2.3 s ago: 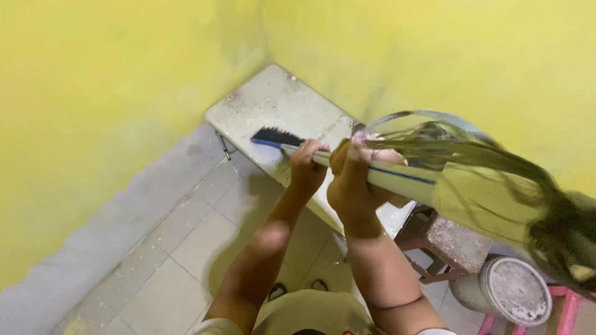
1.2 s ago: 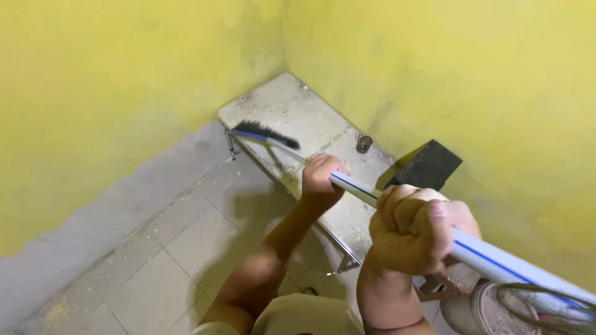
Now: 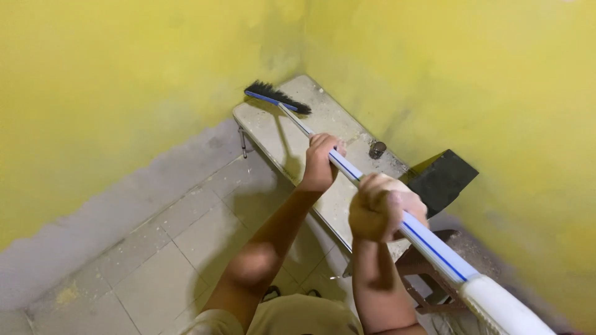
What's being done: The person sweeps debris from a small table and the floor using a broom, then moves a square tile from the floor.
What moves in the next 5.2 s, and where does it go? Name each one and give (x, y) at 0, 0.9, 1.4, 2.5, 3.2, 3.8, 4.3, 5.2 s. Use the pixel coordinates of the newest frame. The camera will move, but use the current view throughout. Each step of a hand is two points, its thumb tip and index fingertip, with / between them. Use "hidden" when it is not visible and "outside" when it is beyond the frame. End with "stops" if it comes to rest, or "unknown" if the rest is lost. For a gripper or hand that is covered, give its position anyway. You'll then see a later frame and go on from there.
broom with black bristles and blue-white handle: (331, 154) (325, 115) (320, 96) (299, 78) (310, 101) (292, 88) (283, 95) (288, 96)
left hand: (344, 144)/(339, 147) (328, 115)/(327, 114) (324, 99)/(324, 95) (311, 86)/(310, 84) (317, 115)/(318, 105) (301, 90)/(303, 84) (294, 99)/(294, 92) (299, 101)/(298, 94)
right hand: (395, 194)/(384, 207) (353, 103)/(353, 109) (331, 86)/(331, 94) (313, 54)/(314, 68) (380, 65)/(382, 93) (295, 63)/(300, 76) (284, 69)/(292, 79) (291, 81)/(298, 90)

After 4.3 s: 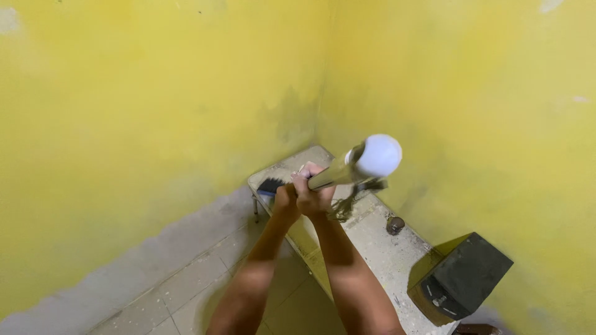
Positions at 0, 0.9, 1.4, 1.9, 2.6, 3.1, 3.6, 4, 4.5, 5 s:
broom with black bristles and blue-white handle: (294, 192) (300, 187) (305, 182) (310, 176) (311, 184) (307, 207) (309, 199) (306, 216) (304, 211) (295, 232)
left hand: (306, 190)/(306, 183) (311, 190)/(311, 182) (317, 183)/(318, 177) (321, 177)/(323, 171) (326, 186)/(324, 183) (322, 208)/(320, 206) (327, 194)/(325, 193) (321, 220)/(318, 223) (327, 210)/(325, 207) (312, 230)/(310, 235)
right hand: (296, 174)/(304, 184) (303, 175)/(310, 184) (321, 161)/(318, 175) (330, 160)/(323, 170) (314, 167)/(316, 179) (319, 175)/(318, 191) (329, 176)/(327, 188) (324, 182)/(326, 196) (323, 186)/(320, 198) (311, 192)/(309, 205)

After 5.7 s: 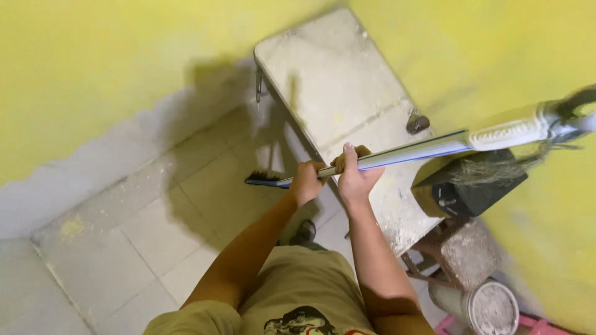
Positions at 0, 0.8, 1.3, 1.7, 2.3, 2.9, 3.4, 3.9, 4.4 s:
broom with black bristles and blue-white handle: (315, 175) (302, 189) (299, 166) (278, 154) (290, 165) (287, 164) (307, 184) (301, 208) (272, 245)
left hand: (328, 174)/(327, 173) (322, 186)/(321, 185) (307, 168)/(306, 167) (287, 158)/(285, 162) (300, 176)/(301, 175) (297, 177)/(297, 175) (312, 190)/(309, 190) (309, 210)/(308, 206) (288, 241)/(286, 240)
right hand: (346, 149)/(346, 162) (306, 166)/(311, 181) (312, 178)/(315, 180) (297, 163)/(299, 168) (325, 166)/(330, 174) (316, 165)/(318, 174) (343, 194)/(346, 201) (334, 204)/(330, 212) (305, 275)/(309, 288)

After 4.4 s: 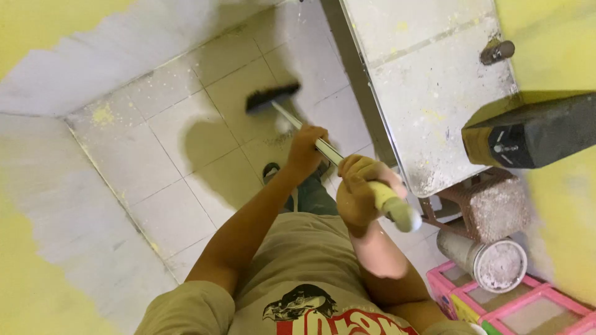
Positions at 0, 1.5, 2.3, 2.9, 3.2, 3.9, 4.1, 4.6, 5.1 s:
broom with black bristles and blue-white handle: (314, 140) (313, 181) (284, 210) (310, 235) (328, 222) (350, 233) (345, 262) (314, 269) (368, 316)
left hand: (326, 144)/(325, 143) (322, 168)/(318, 169) (298, 191)/(295, 193) (328, 219)/(322, 222) (342, 205)/(337, 208) (355, 221)/(348, 222) (358, 245)/(349, 246) (324, 243)/(318, 247) (371, 284)/(364, 287)
right hand: (356, 169)/(357, 183) (333, 218)/(340, 225) (301, 262)/(312, 269) (326, 274)/(340, 280) (363, 277)/(378, 287) (381, 276)/(397, 285) (378, 304)/(391, 314) (332, 332)/outside outside

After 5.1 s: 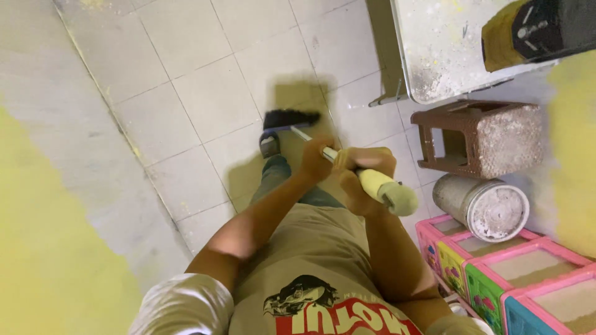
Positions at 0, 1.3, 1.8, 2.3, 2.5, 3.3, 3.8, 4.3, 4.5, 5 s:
broom with black bristles and blue-white handle: (322, 149) (348, 76) (350, 42) (354, 87) (357, 124) (349, 144) (322, 230) (300, 221) (311, 230) (356, 302)
left hand: (338, 147)/(330, 148) (361, 92)/(351, 95) (358, 58)/(353, 58) (363, 104)/(361, 99) (362, 139)/(364, 133) (348, 141)/(348, 141) (337, 222)/(338, 218) (309, 199)/(315, 197) (316, 212)/(319, 207) (353, 272)/(362, 261)
right hand: (343, 166)/(352, 174) (366, 91)/(379, 99) (356, 71)/(365, 82) (382, 106)/(394, 118) (391, 142)/(405, 153) (372, 184)/(378, 194) (347, 269)/(355, 284) (294, 289)/(308, 295) (313, 293)/(327, 296) outside

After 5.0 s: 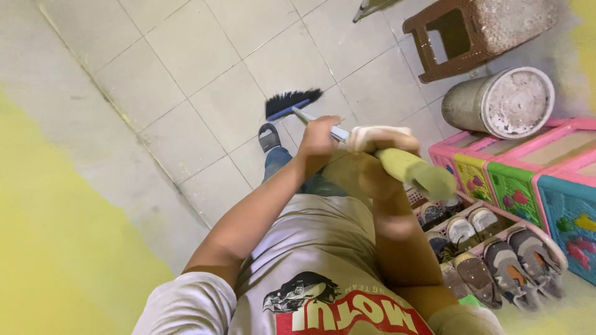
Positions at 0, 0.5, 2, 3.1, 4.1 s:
broom with black bristles and blue-white handle: (326, 129) (308, 105) (314, 230) (322, 273) (300, 294)
left hand: (333, 132)/(341, 117) (321, 107)/(318, 102) (335, 217)/(331, 218) (334, 252)/(334, 253) (318, 265)/(310, 267)
right hand: (354, 150)/(371, 159) (306, 144)/(326, 150) (323, 298)/(340, 305) outside outside

